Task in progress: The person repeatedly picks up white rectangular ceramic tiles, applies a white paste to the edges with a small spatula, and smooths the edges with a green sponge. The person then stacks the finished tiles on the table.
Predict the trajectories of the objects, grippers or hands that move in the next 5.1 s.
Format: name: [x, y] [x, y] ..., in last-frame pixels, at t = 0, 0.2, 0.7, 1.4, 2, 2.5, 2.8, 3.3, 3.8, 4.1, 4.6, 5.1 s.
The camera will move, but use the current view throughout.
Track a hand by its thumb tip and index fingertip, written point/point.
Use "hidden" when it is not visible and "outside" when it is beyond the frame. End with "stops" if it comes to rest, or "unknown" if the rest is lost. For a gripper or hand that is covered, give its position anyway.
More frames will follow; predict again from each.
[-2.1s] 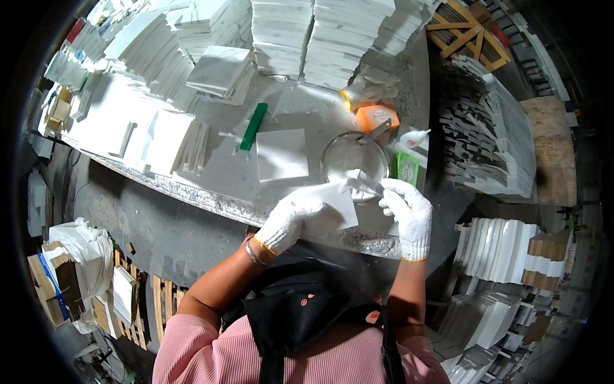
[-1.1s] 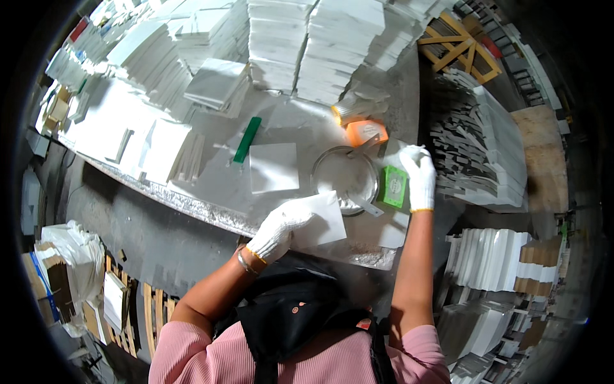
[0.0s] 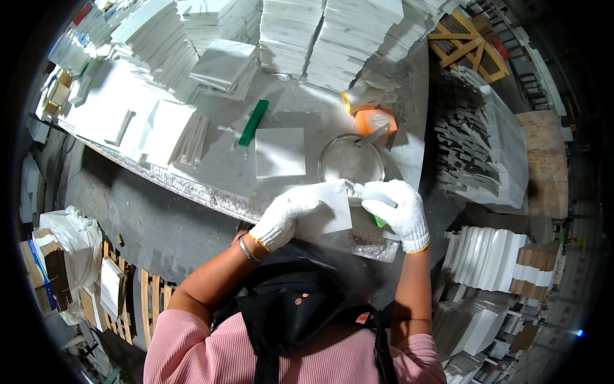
white rectangular tile: [322, 209] [322, 209] [324, 208] [323, 207] [327, 191] [322, 218] [338, 231] [382, 219] [382, 221] [382, 223] [385, 220] [376, 224]
thin metal scraper blade: [373, 195] [373, 195] [373, 195] [373, 195] [373, 195] [373, 195] [375, 191] [427, 246] [414, 233] [405, 226] [405, 229] [395, 228]
small white glue bottle: [375, 193] [374, 193] [380, 186] [411, 160] [421, 150] stops
green sanding sponge block: [385, 211] [385, 211] [385, 211] [385, 211] [388, 202] [397, 171] stops
left hand: [316, 205]/[323, 189] [316, 205]/[323, 189] [317, 205]/[326, 191] [315, 203]/[323, 191] [318, 175]/[330, 177] [316, 213]/[327, 196] [336, 225]/[342, 216] [387, 215]/[392, 204] [371, 241]/[389, 206] [367, 241]/[385, 208] [366, 240]/[387, 210] [365, 237]/[386, 205]
right hand: [367, 204]/[371, 187] [366, 204]/[371, 187] [379, 196]/[384, 180] [408, 169]/[416, 158] [384, 218]/[385, 219] [389, 202]/[394, 196] [382, 199]/[387, 195] [421, 257]/[416, 254] [414, 246]/[413, 237] [409, 237]/[409, 228] [404, 246]/[407, 235] [394, 244]/[397, 232]

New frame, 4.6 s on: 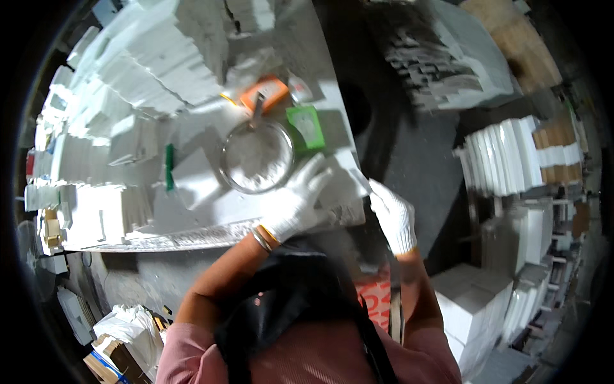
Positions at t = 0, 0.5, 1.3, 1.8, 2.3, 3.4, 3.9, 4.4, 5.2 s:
thin metal scraper blade: [362, 180] [350, 185] [356, 182] [340, 203] [378, 170] [346, 181] [352, 182] [352, 173] [361, 175]
left hand: [327, 211]/[331, 171] [327, 208]/[329, 166] [327, 212]/[321, 165] [333, 212]/[327, 162] [337, 201]/[338, 174] [336, 188]/[339, 176] [338, 189]/[342, 173] [334, 187]/[340, 173] [333, 188]/[342, 175]
right hand: [376, 198]/[374, 185] [364, 201]/[362, 187] [374, 193]/[369, 180] [355, 205]/[353, 192] [376, 180]/[371, 175] [372, 174]/[362, 165] [380, 182]/[370, 173] [379, 186]/[372, 171] [377, 193]/[373, 176]

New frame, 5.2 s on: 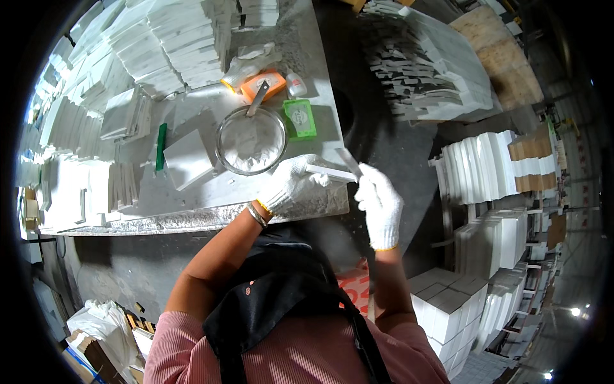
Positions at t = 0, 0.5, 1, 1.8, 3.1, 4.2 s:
thin metal scraper blade: [349, 162] [308, 164] [389, 174] hidden [331, 177] [346, 162]
right hand: [361, 182]/[358, 167] [331, 184]/[327, 166] [384, 190]/[382, 179] [343, 193]/[344, 184] [354, 171]/[342, 165] [366, 179]/[362, 166]

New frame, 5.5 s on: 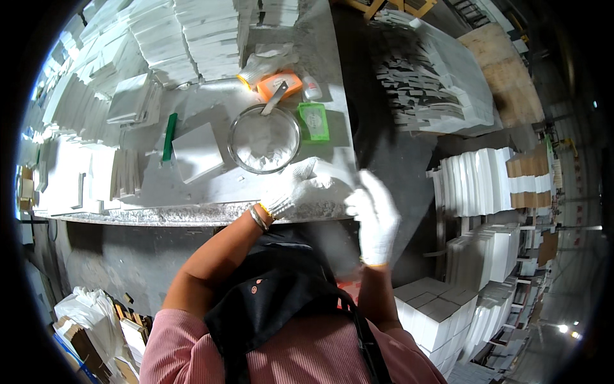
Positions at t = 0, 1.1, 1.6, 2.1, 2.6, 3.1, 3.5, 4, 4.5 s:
white rectangular tile: [332, 182] [323, 192] [306, 200] [282, 207] [292, 217] [306, 215] [349, 200] [334, 187] [327, 186]
thin metal scraper blade: [353, 178] [377, 179] [356, 168] [289, 157] stops
left hand: [323, 181]/[329, 175] [315, 200]/[318, 184] [295, 191]/[301, 184] [254, 186]/[264, 180] [261, 187]/[274, 184] [283, 191]/[294, 189] [285, 196]/[287, 195] [335, 216]/[339, 179] [334, 212]/[336, 175]
right hand: [361, 194]/[365, 174] [384, 205]/[387, 187] [371, 188]/[372, 167] [320, 167]/[329, 144] [331, 174]/[341, 146] [330, 214]/[327, 204] [371, 204]/[368, 206] [357, 190]/[355, 199] [314, 148]/[320, 117]

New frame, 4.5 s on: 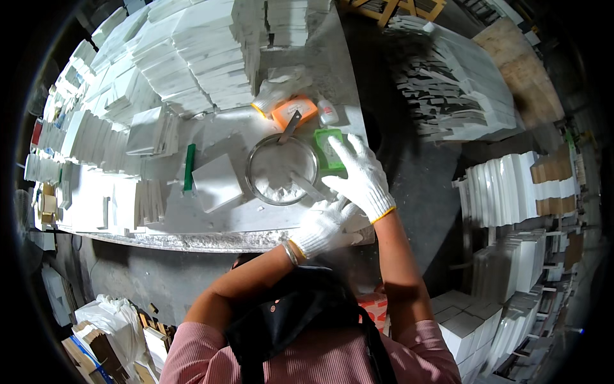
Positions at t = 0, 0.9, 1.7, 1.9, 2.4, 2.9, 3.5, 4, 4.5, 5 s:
white rectangular tile: [347, 211] [357, 203] [356, 203] [359, 203] [355, 204] [355, 202] [360, 201] [354, 202] [357, 205] [357, 212]
green sanding sponge block: [330, 149] [404, 205] [389, 211] [388, 199] [388, 209] [384, 207] [388, 196] [382, 211] [401, 216] [389, 215]
right hand: [332, 174]/[336, 143] [411, 212]/[410, 184] [386, 211]/[394, 190] [387, 199]/[394, 180] [384, 216]/[395, 192] [378, 218]/[392, 192] [386, 200]/[394, 181] [378, 222]/[392, 193] [407, 217]/[402, 205] [388, 216]/[400, 201]

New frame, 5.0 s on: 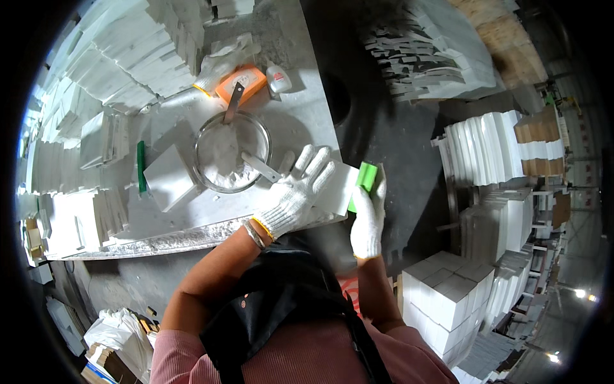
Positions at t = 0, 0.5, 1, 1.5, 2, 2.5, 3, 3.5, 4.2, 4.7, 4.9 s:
green sanding sponge block: [363, 186] [365, 171] [374, 174] [357, 190] [361, 175] [364, 169] [365, 171] [356, 201] [362, 179] [362, 178] [364, 169]
right hand: [361, 188]/[375, 168] [366, 169]/[371, 155] [375, 172]/[378, 159] [351, 193]/[376, 171] [359, 176]/[371, 158] [364, 168]/[372, 152] [362, 173]/[371, 158] [350, 203]/[372, 180] [357, 183]/[376, 164] [359, 179]/[373, 159] [363, 169]/[371, 153]

